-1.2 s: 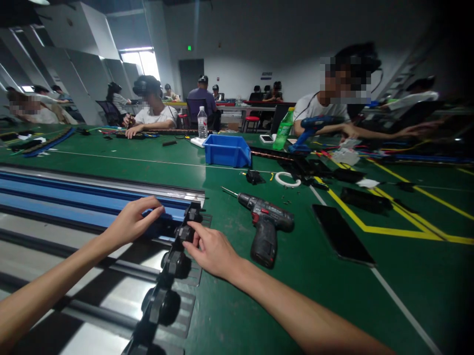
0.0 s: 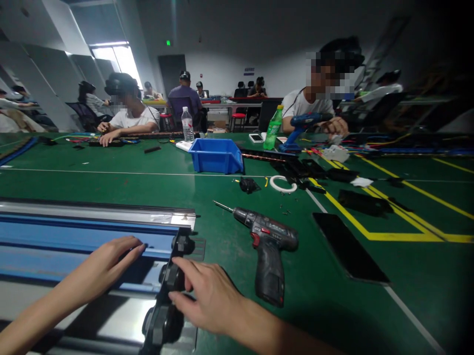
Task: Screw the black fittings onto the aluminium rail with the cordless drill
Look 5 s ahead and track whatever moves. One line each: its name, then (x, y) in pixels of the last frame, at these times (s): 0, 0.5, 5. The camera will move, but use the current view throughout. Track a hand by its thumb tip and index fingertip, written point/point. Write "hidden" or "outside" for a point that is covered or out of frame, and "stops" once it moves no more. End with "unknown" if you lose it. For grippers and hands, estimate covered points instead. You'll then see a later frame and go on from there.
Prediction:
left hand: (143, 251)/(145, 252) (145, 254)/(146, 252) (156, 236)/(159, 229)

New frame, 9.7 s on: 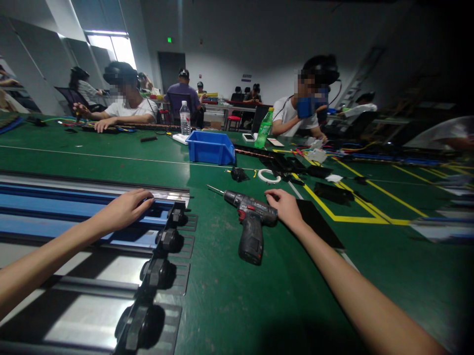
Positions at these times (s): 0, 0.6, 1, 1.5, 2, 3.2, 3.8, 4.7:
right hand: (264, 194)/(266, 194) (265, 193)/(266, 193) (266, 193)/(266, 193) (265, 193)/(266, 193) (266, 192)/(266, 193) (266, 195)/(266, 196) (270, 193)/(267, 192) (207, 158)/(205, 176)

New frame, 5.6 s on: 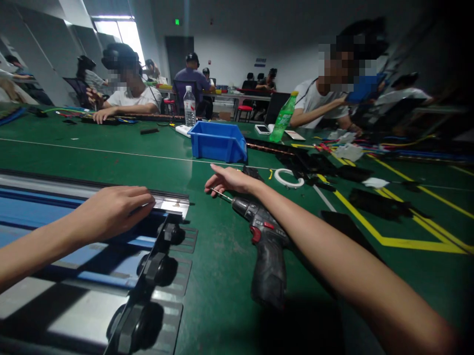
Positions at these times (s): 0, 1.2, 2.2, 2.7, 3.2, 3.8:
left hand: (151, 207)/(151, 210) (167, 201)/(154, 212) stops
right hand: (210, 165)/(207, 188) (206, 169)/(206, 187) (205, 175)/(206, 189) (204, 176)/(207, 189) (207, 172)/(212, 186) (210, 175)/(213, 181)

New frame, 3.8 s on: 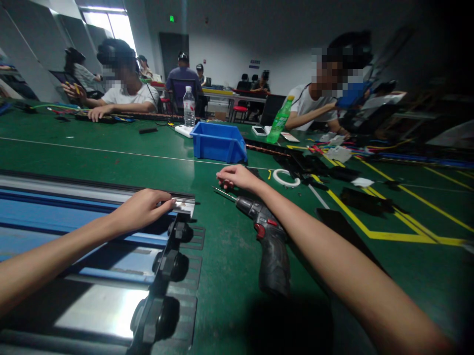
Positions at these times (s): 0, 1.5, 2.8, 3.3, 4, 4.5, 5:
right hand: (216, 175)/(218, 181) (215, 181)/(213, 188) (227, 160)/(230, 166) (222, 165)/(235, 170) (213, 177)/(216, 169) (244, 141)/(224, 148) (242, 142)/(220, 153)

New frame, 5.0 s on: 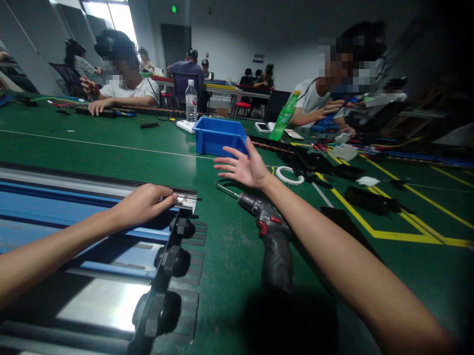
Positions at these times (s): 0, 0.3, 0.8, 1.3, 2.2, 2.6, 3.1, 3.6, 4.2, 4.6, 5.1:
black and red cordless drill: (274, 230) (274, 230) (274, 230) (274, 230) (274, 230) (274, 230) (274, 230) (284, 237) (337, 227) (322, 206) (292, 209)
left hand: (178, 198)/(167, 208) (179, 198)/(166, 209) (179, 198)/(165, 208) (179, 198)/(165, 208) (178, 199)/(189, 195) (237, 206)/(255, 196) (250, 207)/(276, 198) (270, 200)/(284, 200) (330, 180)/(353, 167) (295, 170)/(348, 144) (190, 203)/(191, 201)
right hand: (247, 136)/(223, 148) (246, 137)/(222, 149) (245, 138)/(221, 152) (245, 137)/(222, 152) (235, 150)/(226, 161) (255, 144)/(252, 148) (341, 252)/(323, 255) (323, 258)/(298, 256) (392, 232)/(325, 212) (359, 187)/(310, 188) (301, 195)/(283, 208)

